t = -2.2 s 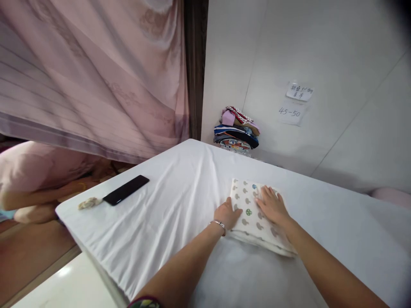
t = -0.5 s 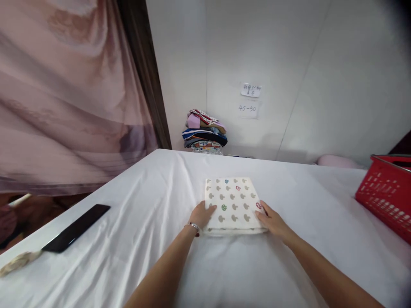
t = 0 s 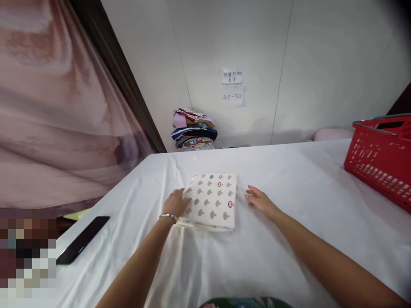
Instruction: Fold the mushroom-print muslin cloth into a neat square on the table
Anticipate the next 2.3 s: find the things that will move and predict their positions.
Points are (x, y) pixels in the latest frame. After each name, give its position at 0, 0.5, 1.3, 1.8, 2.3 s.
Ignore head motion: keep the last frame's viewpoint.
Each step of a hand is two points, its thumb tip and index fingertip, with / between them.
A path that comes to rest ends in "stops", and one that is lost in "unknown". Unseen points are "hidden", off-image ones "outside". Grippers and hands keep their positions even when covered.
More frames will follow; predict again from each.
left hand: (191, 198)/(186, 189) (229, 236)/(226, 206) (226, 236)/(226, 207) (227, 234)/(227, 207) (227, 232)/(227, 208)
right hand: (247, 194)/(248, 184) (239, 178)/(235, 170) (237, 177)/(232, 175) (239, 176)/(236, 176) (239, 178)/(235, 177)

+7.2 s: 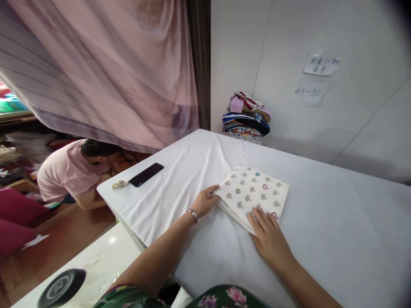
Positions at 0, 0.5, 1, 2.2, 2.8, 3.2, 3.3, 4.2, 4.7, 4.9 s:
mushroom-print muslin cloth: (252, 195) (251, 196) (279, 221) (278, 222) (272, 222) (275, 225) (275, 225) (279, 225) stops
left hand: (216, 197)/(219, 187) (214, 195)/(218, 185) (254, 264)/(254, 254) (232, 195)/(238, 189) (230, 195)/(235, 188) (236, 191)/(236, 183) (240, 195)/(237, 185) (259, 213)/(261, 197) (279, 260)/(284, 234) (281, 262)/(285, 235)
right hand: (255, 231)/(248, 215) (260, 231)/(247, 215) (326, 255)/(303, 235) (286, 231)/(285, 213) (272, 196)/(275, 185) (276, 184)/(280, 185) (274, 185)/(280, 188) (278, 183)/(282, 187) (292, 201)/(297, 206) (293, 201)/(298, 206)

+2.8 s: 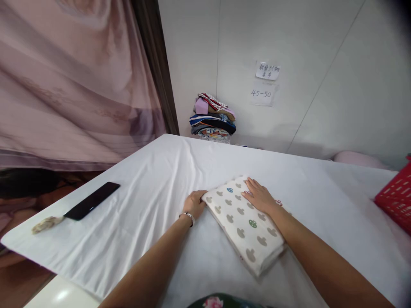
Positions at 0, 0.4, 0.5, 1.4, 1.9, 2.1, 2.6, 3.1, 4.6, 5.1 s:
mushroom-print muslin cloth: (245, 218) (249, 220) (249, 220) (251, 219) (252, 218) (253, 219) (253, 219) (254, 219) (252, 215) (250, 215)
left hand: (203, 201)/(209, 193) (208, 197)/(208, 188) (213, 199)/(210, 190) (232, 214)/(232, 198) (253, 256)/(255, 229) (255, 257)/(256, 229) (274, 292)/(271, 248) (207, 205)/(209, 189) (236, 197)/(232, 185) unknown
right hand: (243, 193)/(244, 182) (245, 180)/(249, 181) (244, 182)/(250, 183) (247, 179)/(251, 182) (260, 194)/(265, 197) (261, 193)/(266, 197) (251, 218)/(248, 202) (254, 255)/(246, 225) (289, 200)/(290, 191) (277, 190)/(278, 198)

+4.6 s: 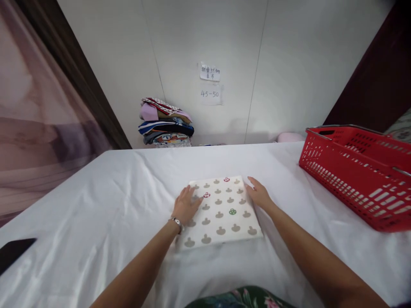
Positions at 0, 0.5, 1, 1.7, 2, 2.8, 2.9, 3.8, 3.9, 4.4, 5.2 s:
mushroom-print muslin cloth: (219, 210) (219, 211) (219, 211) (219, 212) (218, 206) (218, 208) (219, 207) (206, 198) (204, 198) (204, 198) (200, 199)
right hand: (245, 185)/(246, 178) (236, 180)/(239, 187) (235, 180)/(238, 183) (234, 175)/(237, 181) (229, 174)/(231, 178) (223, 180)/(222, 173) (220, 187)/(221, 177) (228, 195)/(229, 186) (228, 192)/(229, 185) (223, 187)/(223, 184) (222, 198)/(220, 186)

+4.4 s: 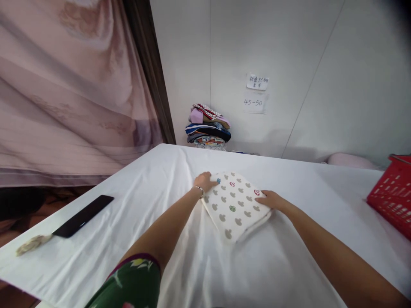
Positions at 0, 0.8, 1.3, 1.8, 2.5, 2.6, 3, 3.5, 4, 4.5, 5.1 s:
left hand: (218, 182)/(211, 177) (213, 232)/(215, 224) (216, 238)/(215, 226) (210, 238)/(217, 233) (227, 231)/(233, 220) (227, 231)/(233, 220) (226, 229)/(232, 220) (229, 232)/(232, 222) (224, 233)/(236, 226) (229, 238)/(238, 233) (213, 217)/(204, 207)
right hand: (256, 199)/(256, 196) (256, 210)/(255, 197) (233, 230)/(225, 225) (237, 229)/(229, 228) (258, 225)/(251, 222) (266, 222)/(259, 219) (275, 218)/(267, 223) (269, 227)/(264, 223) (270, 225)/(266, 229) (254, 229)/(253, 236) (258, 201)/(263, 196)

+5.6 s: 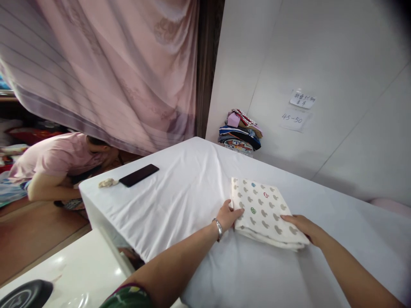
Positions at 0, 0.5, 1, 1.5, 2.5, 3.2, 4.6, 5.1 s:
mushroom-print muslin cloth: (263, 211) (269, 225) (266, 225) (247, 223) (243, 207) (246, 204) stops
left hand: (243, 209)/(230, 200) (246, 215)/(233, 203) (244, 210)/(236, 203) (226, 200)/(225, 192) (239, 197)/(238, 189) (247, 237)/(258, 226) (247, 243)/(255, 242) (241, 243)/(259, 233)
right hand: (281, 215)/(282, 222) (292, 233)/(284, 233) (287, 229)/(278, 233) (273, 240)/(263, 239) (265, 226)/(259, 221) (266, 234)/(261, 220) (266, 232)/(262, 222) (268, 230)/(263, 220)

